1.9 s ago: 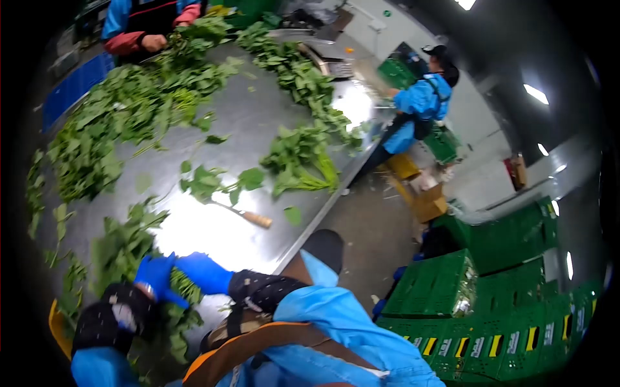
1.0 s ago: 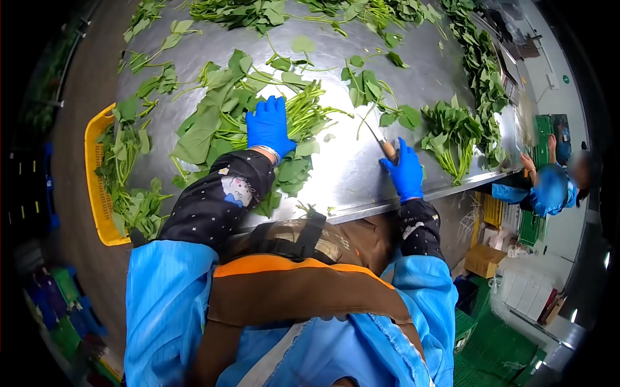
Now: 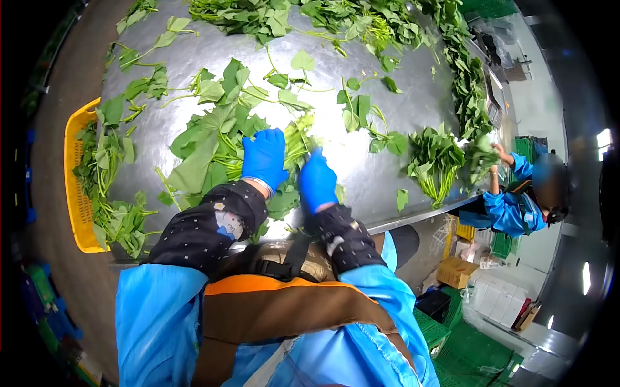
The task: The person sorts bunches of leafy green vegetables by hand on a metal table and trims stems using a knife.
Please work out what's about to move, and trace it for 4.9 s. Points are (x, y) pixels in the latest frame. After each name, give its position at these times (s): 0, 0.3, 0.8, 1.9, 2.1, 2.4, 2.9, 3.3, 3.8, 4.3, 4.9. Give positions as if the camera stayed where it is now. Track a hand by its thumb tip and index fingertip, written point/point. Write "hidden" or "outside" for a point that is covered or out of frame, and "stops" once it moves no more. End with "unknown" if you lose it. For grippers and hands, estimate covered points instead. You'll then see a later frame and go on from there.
wooden-handled knife: (309, 148) (314, 165) (362, 211) (381, 193) stops
large bunch of leafy greens: (242, 147) (244, 150) (278, 197) (316, 152) (300, 144) (284, 154) (319, 178) stops
small bunch of leafy stems: hidden hidden hidden hidden hidden (314, 127) (310, 146) (298, 167) (287, 173) (260, 166) (258, 161)
left hand: (284, 169)/(278, 133) (284, 170)/(278, 133) (295, 169)/(290, 148) (268, 192)/(281, 167) (305, 184)/(321, 162) (246, 181)/(253, 150) (320, 181)/(328, 181) (300, 199)/(307, 193) (298, 201)/(306, 189) (262, 185)/(273, 190) (295, 185)/(303, 164)
right hand: (309, 160)/(315, 154) (320, 181)/(325, 173) (353, 209)/(359, 202) (365, 191)/(368, 187) (342, 170)/(346, 164) (371, 172)/(367, 165) (349, 225)/(344, 214) (323, 220)/(311, 214) (324, 220)/(315, 215) (322, 187)/(324, 171) (318, 206)/(313, 197)

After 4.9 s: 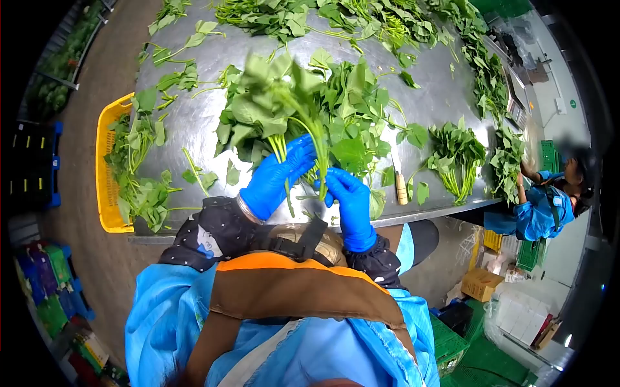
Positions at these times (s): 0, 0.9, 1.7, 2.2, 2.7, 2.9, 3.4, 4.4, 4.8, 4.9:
small bunch of leafy stems: (271, 131) (263, 128) (257, 123) (225, 134) (159, 149) (186, 130) (259, 122) (225, 172) (208, 143) (213, 133)
left hand: (302, 150)/(314, 137) (305, 160)/(303, 146) (274, 134)/(284, 133) (237, 126)/(257, 127) (208, 157)/(225, 151) (221, 143)/(232, 133) (290, 161)/(304, 123) (249, 175)/(241, 194) (229, 142)/(229, 165) (231, 137)/(238, 151)
right hand: (328, 178)/(324, 171) (337, 175)/(341, 165) (297, 213)/(293, 212) (332, 184)/(337, 182) (314, 151)/(307, 151) (361, 155)/(350, 149) (307, 193)/(304, 183) (322, 179)/(336, 184) (372, 160)/(362, 160) (402, 153)/(390, 149)

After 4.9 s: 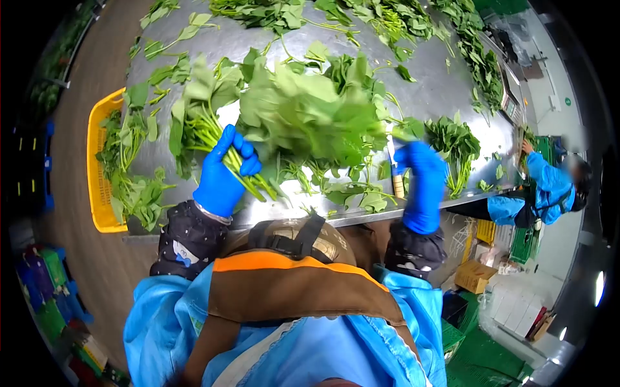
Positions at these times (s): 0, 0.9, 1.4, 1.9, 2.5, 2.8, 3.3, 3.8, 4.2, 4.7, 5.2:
small bunch of leafy stems: (208, 128) (236, 129) (264, 121) (268, 130) (175, 122) (244, 118) (235, 111) (177, 103) (186, 101) (271, 97) (289, 114)
left hand: (227, 131)/(235, 146) (269, 137)/(278, 128) (295, 144)/(301, 139) (296, 160)/(309, 168) (210, 137)/(222, 128) (253, 120)/(275, 105) (239, 117)/(244, 109) (190, 103)/(203, 100) (205, 105)/(218, 100) (298, 105)/(318, 105) (303, 123)/(317, 115)
right hand: (403, 148)/(391, 143) (368, 156)/(369, 137) (311, 177)/(307, 165) (332, 154)/(324, 147) (390, 156)/(387, 144) (291, 177)/(292, 167) (286, 194)/(282, 185) (380, 128)/(379, 125) (392, 140)/(395, 133) (388, 136)/(373, 118) (330, 155)/(327, 144)

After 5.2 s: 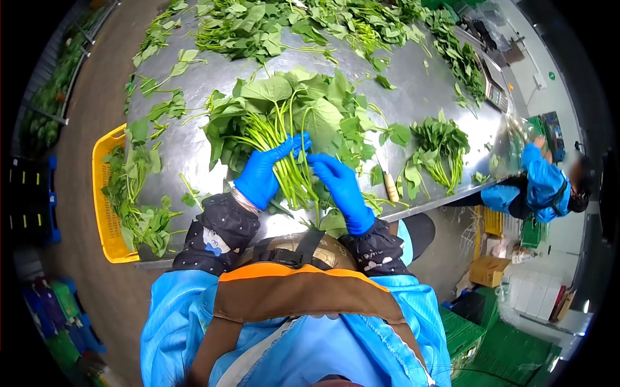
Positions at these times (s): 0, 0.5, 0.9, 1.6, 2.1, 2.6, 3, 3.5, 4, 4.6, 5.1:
large bunch of leafy greens: (329, 131) (329, 131) (329, 131) (329, 131) (329, 131) (329, 131) (298, 150) (292, 151) stops
small bunch of leafy stems: (274, 135) (223, 121) (192, 96) (449, 139) (446, 149) stops
small bunch of leafy stems: hidden hidden hidden hidden hidden hidden hidden hidden (379, 135) (407, 142) (229, 152)
left hand: (288, 142)/(301, 133) (241, 115)/(255, 110) (211, 94)/(216, 83) (418, 194)/(416, 188) (308, 194)/(310, 192) (322, 163)/(332, 131) (264, 198)/(265, 163) (306, 177)/(324, 163) (298, 180)/(301, 165) (287, 170)/(293, 170) (287, 167)/(300, 164)
right hand: (316, 168)/(313, 158) (335, 166)/(327, 154) (305, 201)/(314, 168) (448, 175)/(452, 160) (452, 166)/(456, 165) (356, 175)/(359, 157) (349, 146)/(343, 137) (372, 179)/(370, 177) (375, 160)/(369, 162) (405, 161)/(396, 157) (331, 179)/(339, 188)

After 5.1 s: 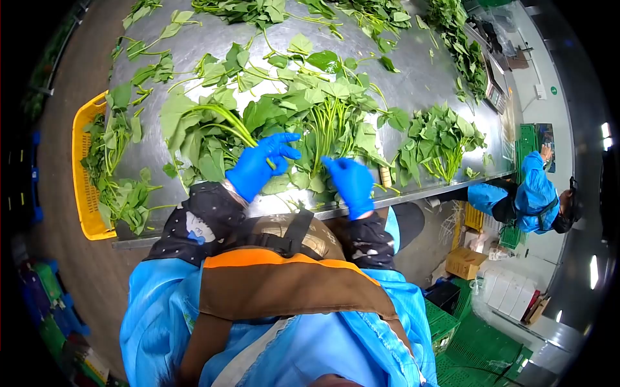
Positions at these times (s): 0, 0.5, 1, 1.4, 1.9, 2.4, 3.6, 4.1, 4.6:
small bunch of leafy stems: (218, 121) (264, 114) (222, 148) (232, 130) (283, 133) (276, 129) (249, 119) (285, 133) (246, 126)
left hand: (282, 141)/(297, 140) (316, 158)/(328, 162) (276, 189)/(283, 189) (287, 161)/(304, 143) (315, 180)/(327, 168) (303, 149)/(320, 163) (292, 140)/(307, 148) (320, 174)/(324, 169) (274, 154)/(279, 152)
right hand: (328, 158)/(335, 168) (317, 176)/(316, 173) (347, 154)/(342, 153) (338, 162)/(336, 159) (296, 197)/(295, 188) (329, 139)/(332, 134) (354, 159)/(354, 162) (331, 177)/(339, 172) (369, 154)/(364, 152)

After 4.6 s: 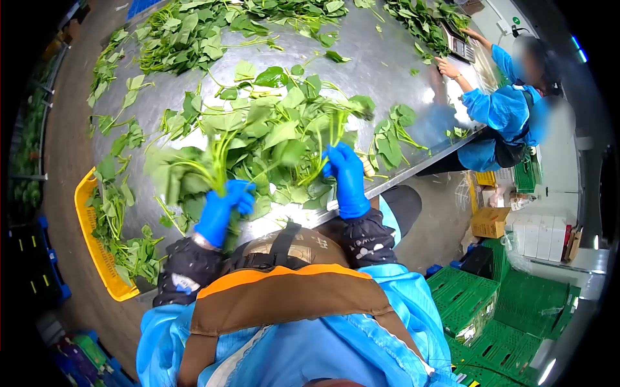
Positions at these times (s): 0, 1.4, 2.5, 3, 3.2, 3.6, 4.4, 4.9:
small bunch of leafy stems: (205, 166) (197, 145) (218, 156) (210, 151) (193, 143) (212, 153) (212, 144) (212, 146)
left hand: (236, 183)/(243, 179) (221, 149)/(237, 140) (273, 173)/(283, 158) (246, 161)/(253, 158) (225, 151)/(232, 143) (247, 160)/(255, 150) (240, 158)/(257, 158) (247, 161)/(259, 159)
right hand: (328, 153)/(323, 152) (289, 226)/(290, 218) (297, 172)/(282, 182) (298, 174)/(295, 170) (320, 187)/(316, 180) (279, 179)/(270, 180) (311, 187)/(310, 187) (333, 163)/(329, 174)

